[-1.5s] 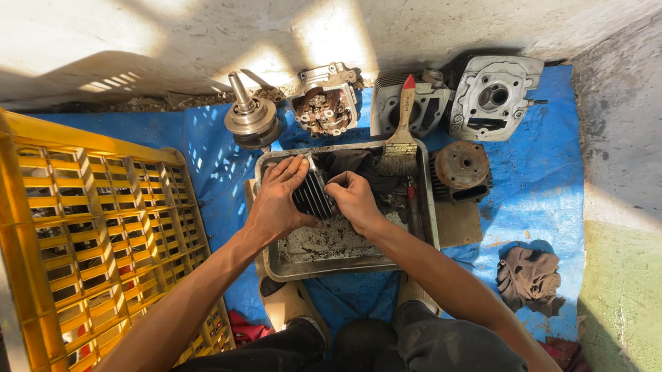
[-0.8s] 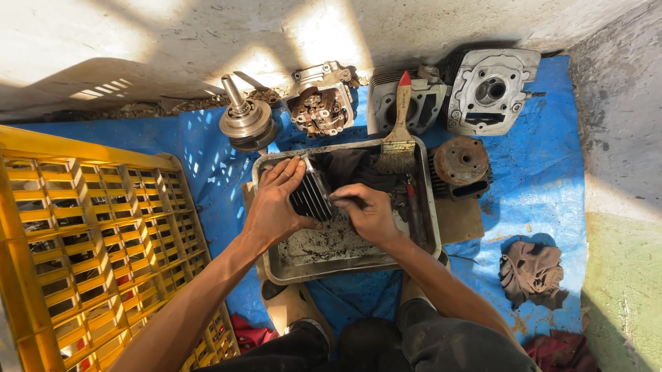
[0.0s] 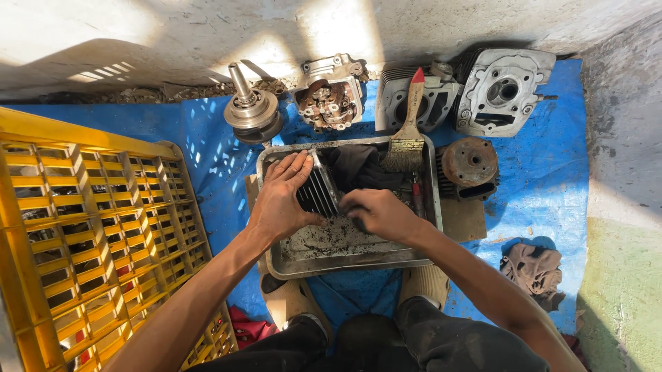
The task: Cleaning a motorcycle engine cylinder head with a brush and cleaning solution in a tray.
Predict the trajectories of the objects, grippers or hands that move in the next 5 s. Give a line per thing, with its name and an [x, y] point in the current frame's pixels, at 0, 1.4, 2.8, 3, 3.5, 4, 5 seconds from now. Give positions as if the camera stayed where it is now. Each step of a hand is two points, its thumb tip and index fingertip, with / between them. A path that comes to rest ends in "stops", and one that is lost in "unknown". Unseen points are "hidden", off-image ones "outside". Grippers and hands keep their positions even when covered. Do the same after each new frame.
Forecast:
right hand: [353, 214]/[343, 206] [348, 212]/[339, 202] [336, 201]/[336, 198] [338, 202]/[336, 198] [338, 200]/[336, 195] [348, 202]/[346, 191] [346, 197]/[345, 192]

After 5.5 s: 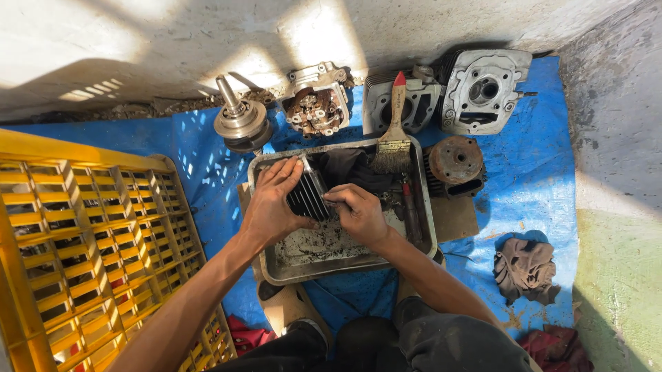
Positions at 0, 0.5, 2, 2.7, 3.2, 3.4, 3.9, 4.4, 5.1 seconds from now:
right hand: [336, 202]/[329, 198] [341, 207]/[329, 209] [341, 208]/[331, 207] [338, 205]/[331, 205] [352, 209]/[348, 207] [341, 213]/[332, 212] [343, 217]/[337, 219] [356, 208]/[352, 202] [339, 203]/[334, 199]

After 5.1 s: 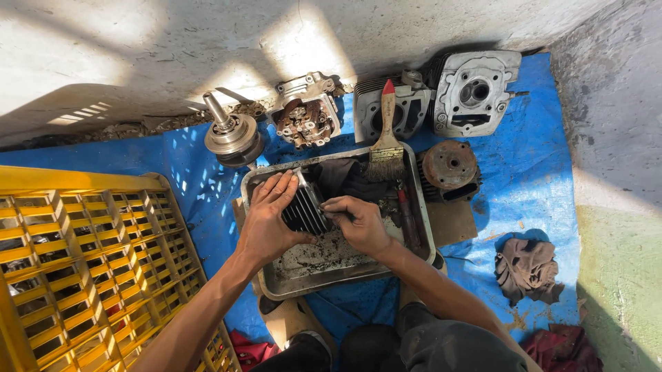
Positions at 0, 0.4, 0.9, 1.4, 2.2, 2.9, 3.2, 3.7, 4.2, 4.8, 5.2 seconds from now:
small folded piece of sandpaper: [328, 212] [328, 211] [330, 216] [322, 195] [321, 195] [323, 198] [329, 180] [325, 198] [310, 187] [311, 192] [314, 193]
right hand: [334, 213]/[328, 210] [332, 212]/[327, 209] [335, 217]/[331, 213] [329, 195]/[319, 192] [325, 196]/[317, 193] [328, 202]/[318, 199] [326, 185]/[322, 178] [325, 202]/[319, 198] [315, 191]/[307, 181] [316, 197]/[309, 189] [316, 197]/[311, 188]

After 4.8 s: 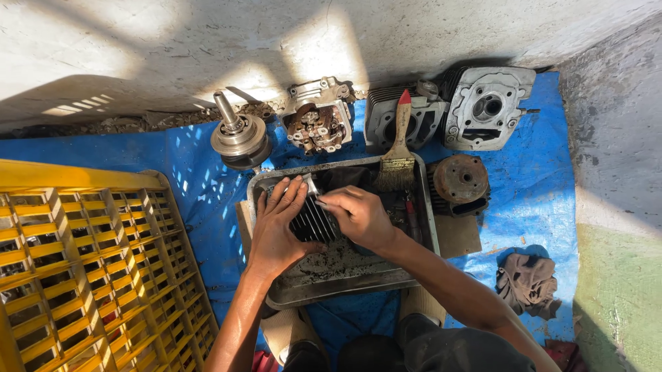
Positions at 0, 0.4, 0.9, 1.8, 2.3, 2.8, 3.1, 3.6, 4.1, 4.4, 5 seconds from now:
small folded piece of sandpaper: [323, 204] [327, 205] [327, 206] [338, 199] [344, 195] [324, 195] [328, 199] [335, 207] [341, 214] [358, 217] [340, 225]
right hand: [328, 209]/[321, 201] [329, 209]/[324, 199] [333, 208]/[324, 201] [336, 208]/[327, 203] [346, 197]/[334, 186] [338, 204]/[323, 195] [342, 212]/[333, 211] [349, 214]/[334, 213] [339, 218]/[334, 212] [357, 225]/[351, 218] [347, 238]/[336, 225]

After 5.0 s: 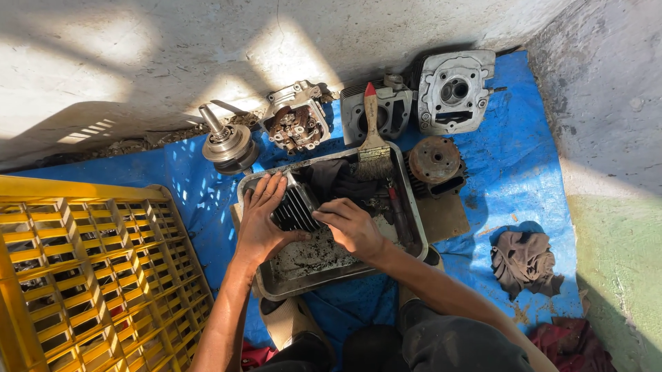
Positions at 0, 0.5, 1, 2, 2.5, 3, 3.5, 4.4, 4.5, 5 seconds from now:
small folded piece of sandpaper: [320, 214] [320, 213] hidden hidden [326, 224] [335, 200] [331, 205] [323, 203] [322, 203] [309, 197]
left hand: [307, 244]/[286, 179] [308, 243]/[285, 179] [308, 244]/[286, 180] [307, 245]/[287, 180] [309, 241]/[286, 179] [315, 243]/[265, 175] [305, 248]/[273, 174] [308, 248]/[268, 173] [308, 248]/[269, 174] [309, 246]/[263, 174]
right hand: [328, 225]/[315, 214] [326, 217]/[319, 209] [336, 224]/[330, 217] [332, 214]/[321, 210] [337, 231]/[329, 225] [343, 210]/[335, 204] [337, 234]/[314, 231] [343, 244]/[329, 247] [342, 209]/[315, 209] [327, 214]/[301, 212]

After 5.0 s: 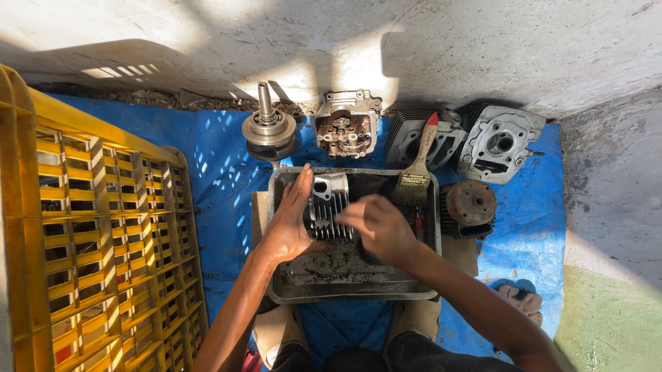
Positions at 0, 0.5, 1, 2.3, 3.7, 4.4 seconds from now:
small folded piece of sandpaper: [349, 204] [338, 195] hidden hidden hidden [363, 226]
left hand: [332, 252]/[307, 168] [329, 257]/[306, 169] [327, 254]/[309, 169] [324, 254]/[313, 172] [324, 255]/[311, 173] [342, 247]/[296, 185]
right hand: [361, 225]/[339, 217] [359, 210]/[339, 199] [348, 222]/[333, 212] [347, 226]/[341, 218] [355, 208]/[337, 201] [373, 235]/[365, 228]

